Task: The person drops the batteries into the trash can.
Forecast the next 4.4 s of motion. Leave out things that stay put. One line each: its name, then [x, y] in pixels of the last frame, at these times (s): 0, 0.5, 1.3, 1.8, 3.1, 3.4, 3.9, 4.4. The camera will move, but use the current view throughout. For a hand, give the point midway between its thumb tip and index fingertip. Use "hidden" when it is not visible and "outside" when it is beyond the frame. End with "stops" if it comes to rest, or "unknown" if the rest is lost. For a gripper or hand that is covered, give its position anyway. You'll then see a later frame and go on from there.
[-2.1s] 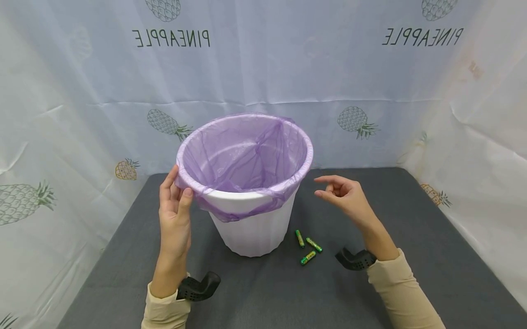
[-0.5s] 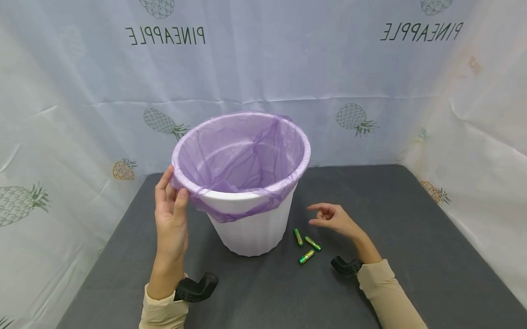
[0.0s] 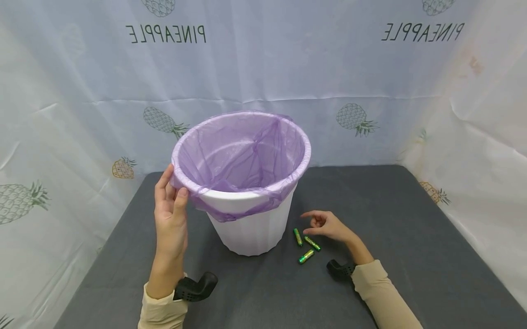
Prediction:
green and yellow battery: [298, 237] [298, 237] [298, 237] [299, 233] [308, 218] [312, 212] [318, 202] [323, 192]
right hand: [305, 228] [301, 234] [298, 240] [299, 236] [309, 223] [314, 216] [321, 206] [325, 196]

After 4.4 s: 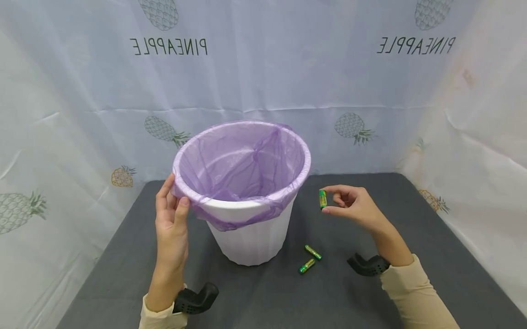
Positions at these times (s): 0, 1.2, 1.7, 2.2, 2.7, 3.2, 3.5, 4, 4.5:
green and yellow battery: [323, 199] [326, 177] [320, 167] [307, 160] [300, 160] hidden hidden hidden hidden
right hand: [325, 203] [327, 180] [321, 171] [306, 163] [300, 162] [311, 165] [316, 178] [316, 208] [318, 217]

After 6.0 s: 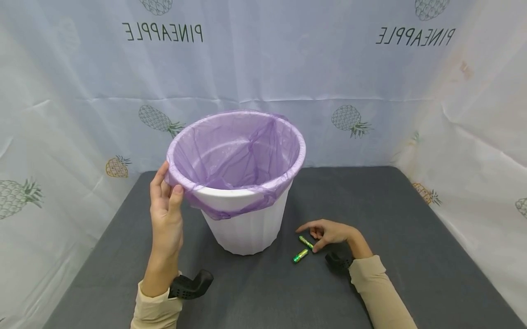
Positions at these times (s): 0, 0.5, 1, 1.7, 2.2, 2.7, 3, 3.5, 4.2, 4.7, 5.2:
green and yellow battery: [306, 242] [307, 242] [308, 237] [310, 221] [311, 201] [316, 181] [319, 172] [306, 153] [296, 148] hidden hidden
right hand: [305, 245] [306, 246] [307, 242] [310, 224] [312, 204] [319, 183] [322, 172] [310, 152] [299, 148] [308, 152] [310, 173]

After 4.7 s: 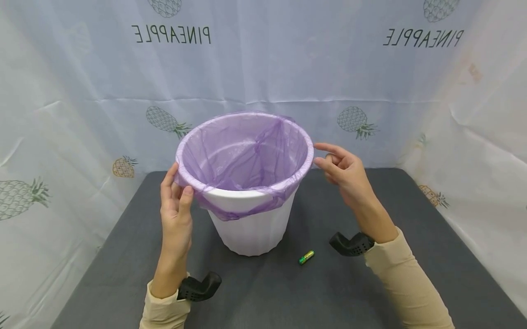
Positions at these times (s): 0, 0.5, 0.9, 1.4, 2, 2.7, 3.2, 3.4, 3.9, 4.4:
right hand: [316, 154] [318, 174] [321, 189] [318, 212] [314, 233] [314, 248] [314, 255] [314, 256] stops

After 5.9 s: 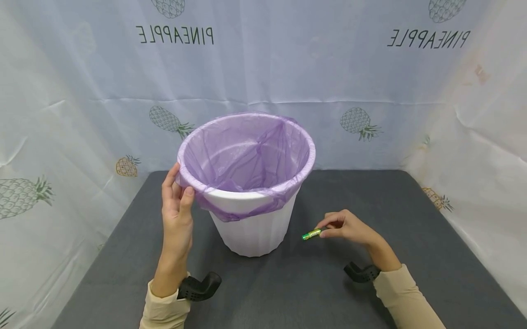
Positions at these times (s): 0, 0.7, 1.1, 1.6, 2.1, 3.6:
green and yellow battery: [312, 234] [317, 218] [318, 205] [323, 191] [326, 179] [302, 158]
right hand: [321, 237] [326, 221] [329, 209] [334, 194] [338, 183] [314, 157]

